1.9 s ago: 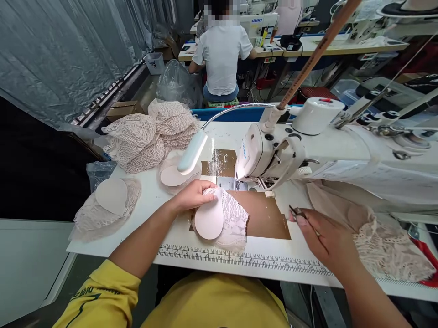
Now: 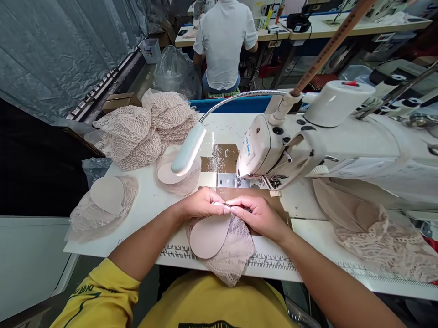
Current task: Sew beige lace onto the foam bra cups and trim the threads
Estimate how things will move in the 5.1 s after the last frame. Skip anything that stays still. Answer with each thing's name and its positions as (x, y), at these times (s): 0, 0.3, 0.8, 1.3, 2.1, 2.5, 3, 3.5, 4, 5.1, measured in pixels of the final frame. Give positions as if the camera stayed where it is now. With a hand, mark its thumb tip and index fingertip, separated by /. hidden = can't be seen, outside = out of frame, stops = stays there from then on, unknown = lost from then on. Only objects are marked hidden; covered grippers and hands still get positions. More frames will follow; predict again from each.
foam bra cup with beige lace: (220, 241) (220, 243) (226, 242) (230, 240) (259, 246) stops
foam bra cup with beige lace: (176, 171) (176, 171) (176, 171) (176, 171) (196, 198) (201, 211) (205, 217) (203, 229) (205, 229) (205, 231)
dark metal thread snips: (237, 207) (237, 207) (238, 206) (247, 209) (258, 228) (241, 197) (236, 198) (242, 197) (238, 203) (235, 204)
left hand: (230, 212)/(224, 217) (228, 215)/(232, 211) (219, 209)/(227, 195) (220, 214)/(219, 210) (205, 180)/(201, 180) (214, 186)/(211, 190) (226, 207)/(228, 190) (228, 206)/(225, 207) (229, 207)/(227, 207) (229, 208)/(221, 210)
right hand: (231, 207)/(223, 205) (230, 210)/(225, 200) (228, 208)/(228, 207) (235, 212)/(235, 214) (267, 229)/(265, 236) (231, 202)/(227, 191) (228, 201)/(229, 207) (240, 197)/(231, 193) (232, 204)/(227, 202) (230, 204)/(226, 203)

